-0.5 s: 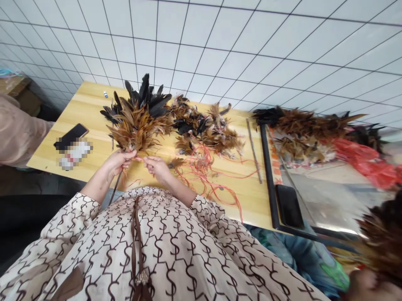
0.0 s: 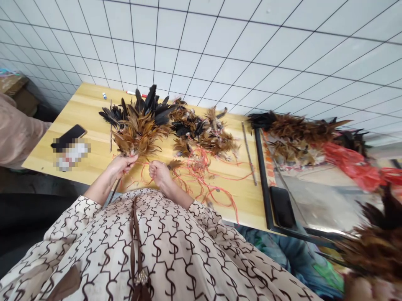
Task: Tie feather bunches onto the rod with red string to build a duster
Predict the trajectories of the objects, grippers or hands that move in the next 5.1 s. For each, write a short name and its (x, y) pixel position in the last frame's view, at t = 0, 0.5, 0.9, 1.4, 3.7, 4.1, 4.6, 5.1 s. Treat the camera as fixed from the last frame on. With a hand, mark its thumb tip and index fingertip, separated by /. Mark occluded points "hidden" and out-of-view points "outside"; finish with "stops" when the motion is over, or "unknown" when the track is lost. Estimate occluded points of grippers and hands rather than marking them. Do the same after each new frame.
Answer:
brown and black feather duster on a rod: (138, 132) (145, 135) (150, 135) (155, 139) (162, 143) (158, 142) (170, 175) (155, 134)
red tying string: (143, 166) (143, 168) (142, 163) (140, 164) (147, 167) (150, 165) (153, 154) (172, 149)
left hand: (146, 156)/(134, 158) (144, 164)/(135, 163) (137, 157)/(134, 161) (144, 160)/(136, 166) (146, 163)/(146, 163) (138, 159)/(137, 160) (146, 176)/(148, 170) (134, 149)/(139, 153)
right hand: (149, 163)/(157, 167) (149, 160)/(156, 163) (142, 162)/(157, 163) (139, 167)/(146, 166) (146, 159)/(151, 164) (154, 157)/(165, 166) (155, 141)/(166, 146) (160, 157)/(163, 162)

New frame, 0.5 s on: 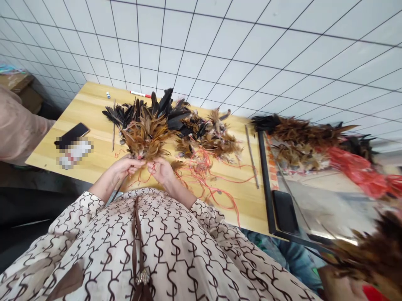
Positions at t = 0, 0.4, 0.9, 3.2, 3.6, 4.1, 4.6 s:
brown and black feather duster on a rod: (147, 135) (152, 135) (157, 139) (164, 144) (160, 142) (171, 175) (158, 135)
red tying string: (144, 168) (143, 163) (141, 164) (148, 168) (151, 166) (155, 154) (174, 149)
left hand: (145, 164)/(136, 163) (139, 157)/(136, 161) (146, 160)/(137, 166) (147, 163)/(148, 164) (140, 159)/(139, 160) (147, 176)/(149, 170) (136, 149)/(141, 153)
right hand: (150, 160)/(158, 163) (143, 162)/(158, 163) (141, 167)/(147, 166) (148, 159)/(152, 164) (156, 158)/(167, 167) (157, 141)/(168, 146) (162, 158)/(164, 163)

